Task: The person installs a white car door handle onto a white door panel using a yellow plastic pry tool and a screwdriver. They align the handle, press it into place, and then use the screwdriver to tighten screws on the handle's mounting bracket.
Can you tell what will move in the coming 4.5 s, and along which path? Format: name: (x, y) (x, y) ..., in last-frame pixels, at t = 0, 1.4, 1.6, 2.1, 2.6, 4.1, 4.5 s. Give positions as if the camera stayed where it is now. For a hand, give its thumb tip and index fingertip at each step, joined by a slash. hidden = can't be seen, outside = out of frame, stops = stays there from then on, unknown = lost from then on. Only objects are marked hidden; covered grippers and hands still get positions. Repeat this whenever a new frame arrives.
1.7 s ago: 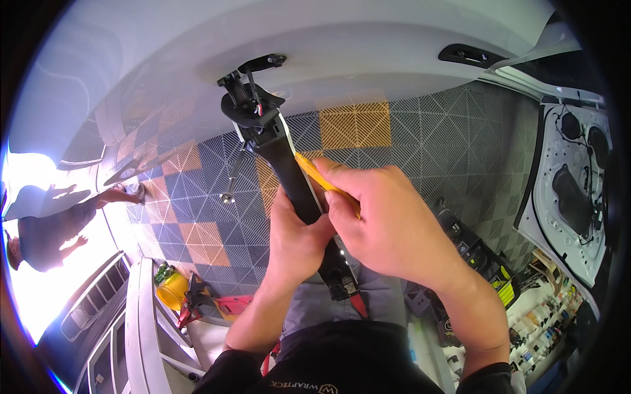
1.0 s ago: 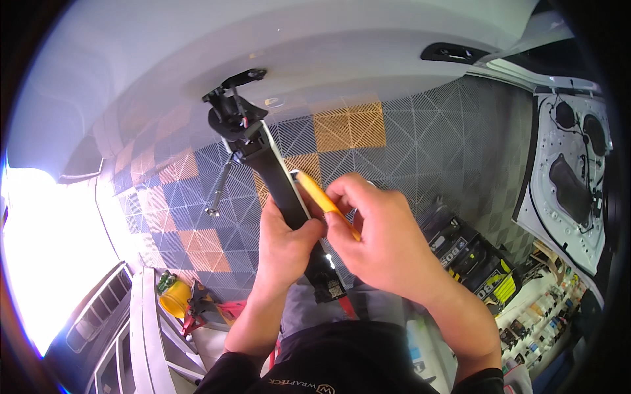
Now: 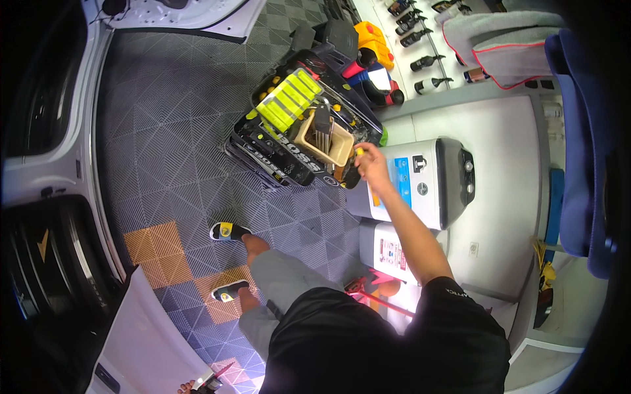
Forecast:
white and black car door handle: (202, 384) outside stops
long yellow plastic pry tool: (368, 175) outside outside outside outside (183, 393) outside
left hand: (185, 383)/(178, 381) (181, 386)/(179, 386) (180, 390)/(180, 389) (182, 381)/(178, 383) (181, 380)/(182, 384) (196, 392)/(183, 389) (195, 389)/(184, 385)
right hand: (359, 160)/(355, 149) outside outside outside/(175, 393) outside outside/(182, 391) outside

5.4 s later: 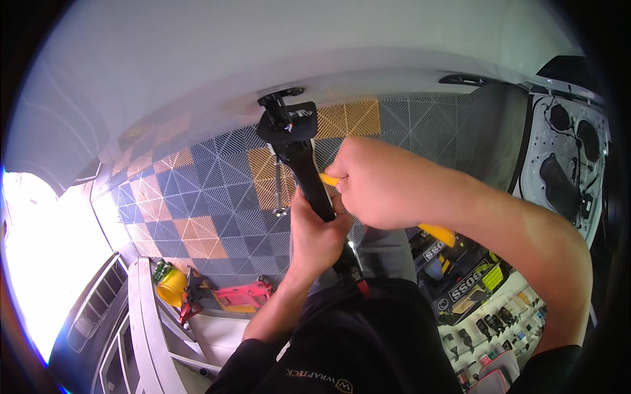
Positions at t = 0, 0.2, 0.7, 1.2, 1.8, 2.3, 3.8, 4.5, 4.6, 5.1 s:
white and black car door handle: (314, 187) (313, 182) (310, 184) (310, 174) (308, 176) (301, 178) (320, 198) (315, 197) stops
long yellow plastic pry tool: (333, 181) (329, 179) (413, 246) (373, 274) (346, 233) (311, 155) (345, 183) (355, 175) stops
left hand: (350, 206)/(337, 187) (350, 206)/(337, 188) (349, 198)/(331, 176) (347, 183)/(336, 174) (349, 199)/(344, 181) (343, 190)/(334, 174) (288, 177)/(327, 178) (328, 212)/(347, 213) (327, 210)/(348, 210) (319, 212)/(347, 209)
right hand: (346, 189)/(348, 197) (346, 187)/(348, 198) (326, 196)/(330, 195) (320, 177)/(320, 184) (315, 185)/(321, 165) (316, 173)/(319, 177) (347, 265)/(355, 260) (349, 271)/(369, 251) (349, 272)/(366, 253) (348, 270)/(362, 253)

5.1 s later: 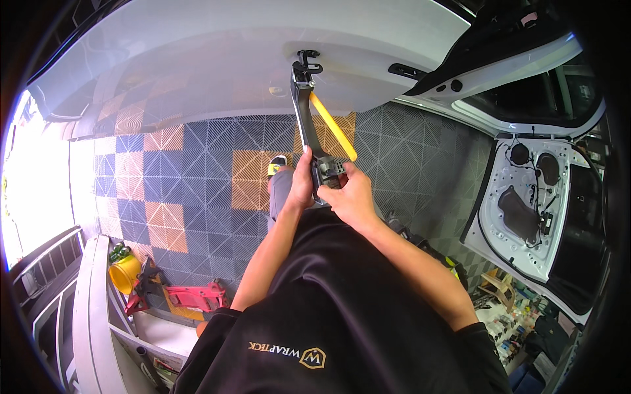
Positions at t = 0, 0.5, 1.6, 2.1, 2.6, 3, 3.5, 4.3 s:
white and black car door handle: (308, 128) (308, 129) (314, 135) (316, 133) (311, 126) (311, 124) (304, 137) (283, 113)
long yellow plastic pry tool: (333, 126) (338, 126) (344, 120) (339, 114) (327, 106) (353, 127) (339, 129) (304, 86)
black rolling tool cart: (434, 258) (434, 258) (434, 258) (434, 258) (434, 258) (434, 258) (434, 258) (425, 289)
left hand: (305, 148)/(325, 155) (307, 147)/(325, 156) (319, 150)/(327, 159) (326, 152)/(333, 156) (323, 156)/(334, 151) (323, 157)/(336, 163) (316, 157)/(327, 161) (286, 117)/(300, 120)
right hand: (322, 187)/(334, 180) (324, 187)/(334, 178) (338, 189)/(345, 173) (337, 144)/(336, 133) (309, 130)/(314, 128) (311, 133)/(318, 127) (424, 261)/(419, 253) (414, 318)/(415, 316)

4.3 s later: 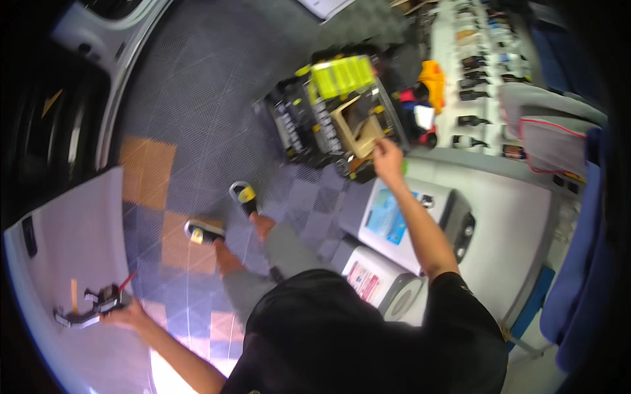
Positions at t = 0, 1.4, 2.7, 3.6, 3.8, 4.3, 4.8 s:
white and black car door handle: (96, 310) (96, 318) (88, 319) (86, 312) (84, 312) (81, 309) (82, 308)
black rolling tool cart: (340, 113) (299, 127) (301, 122) stops
flat metal pry bar: hidden (253, 189) (279, 174) (368, 160) (382, 174) (395, 181) (400, 185)
left hand: (98, 306)/(99, 288) (102, 317)/(100, 298) (97, 317)/(97, 297) (91, 310)/(92, 292) (87, 308)/(89, 294) (85, 303)/(89, 290) (86, 302)/(89, 291)
right hand: (378, 145)/(377, 141) (259, 196)/(258, 187) (307, 188)/(300, 179) (361, 188)/(356, 167) (375, 193)/(373, 177) (386, 199)/(386, 185) (393, 201)/(393, 190)

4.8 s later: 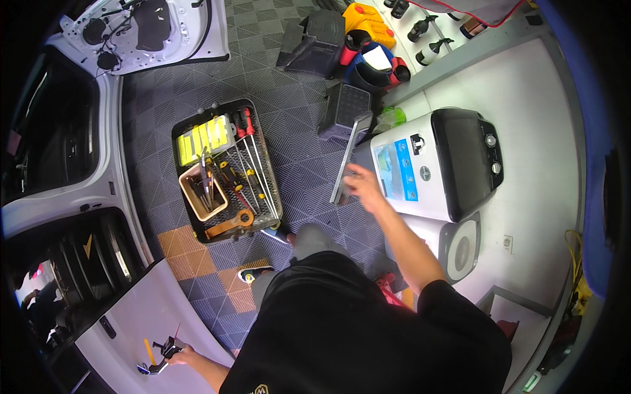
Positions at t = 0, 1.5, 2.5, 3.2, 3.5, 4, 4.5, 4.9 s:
white and black car door handle: (162, 361) (165, 366) (168, 366) (169, 365) stops
long yellow plastic pry tool: (149, 351) (153, 354) (156, 356) (156, 356) (156, 355) (157, 353) (158, 355) (160, 358)
flat metal pry bar: (347, 160) (246, 180) hidden hidden hidden hidden hidden hidden
yellow and black screwdriver: (230, 176) (230, 176) (228, 168) (235, 165) (252, 179) (252, 183) (252, 190) hidden
left hand: (163, 356)/(165, 349) (171, 363)/(167, 351) (173, 364)/(172, 355) (174, 363)/(172, 354) (174, 362)/(171, 351) (176, 362)/(173, 350) (175, 364)/(176, 354) (178, 365)/(177, 356)
right hand: (346, 180)/(346, 167) (251, 202)/(249, 194) (232, 160)/(234, 159) (234, 160)/(239, 165) (251, 173)/(255, 177) (257, 174)/(262, 179) (241, 177)/(246, 181) (224, 147)/(204, 128)

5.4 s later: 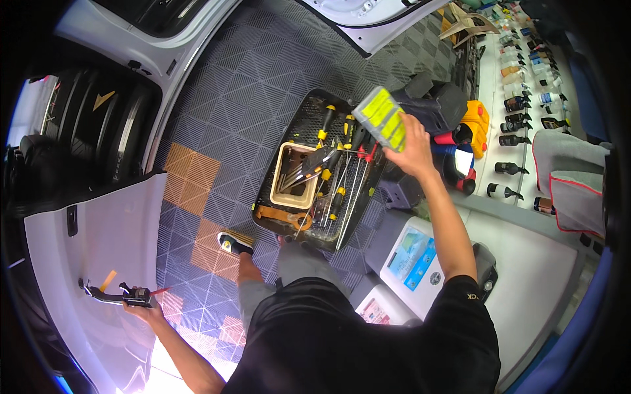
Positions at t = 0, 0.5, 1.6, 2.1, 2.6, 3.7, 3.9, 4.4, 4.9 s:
white and black car door handle: (116, 298) (119, 299) (144, 311) hidden hidden (127, 287) (127, 285) (118, 284) (121, 284)
long yellow plastic pry tool: (108, 281) (109, 280) (140, 291) hidden hidden (116, 266) (117, 264) (113, 265) (120, 263)
neon yellow parts organizer box: (383, 118) (345, 133) (314, 125) stops
yellow triangular plastic scraper: (103, 99) (103, 99) (103, 99) (103, 99) (104, 98) (45, 219) (103, 277) (118, 298) (115, 290)
left hand: (123, 299)/(128, 288) (124, 298)/(131, 290) (148, 315)/(155, 312) (154, 306)/(164, 304) (146, 287)/(157, 286) (132, 282)/(127, 282) (133, 286)/(128, 278) (127, 287)/(124, 276) (130, 291)/(128, 277)
right hand: (387, 149)/(401, 114) (350, 161)/(359, 124) (231, 95)/(228, 82) (129, 101)/(130, 100) (116, 97)/(114, 94) (34, 183)/(36, 162) (116, 280)/(115, 278) (136, 301)/(114, 290) (127, 293)/(116, 287)

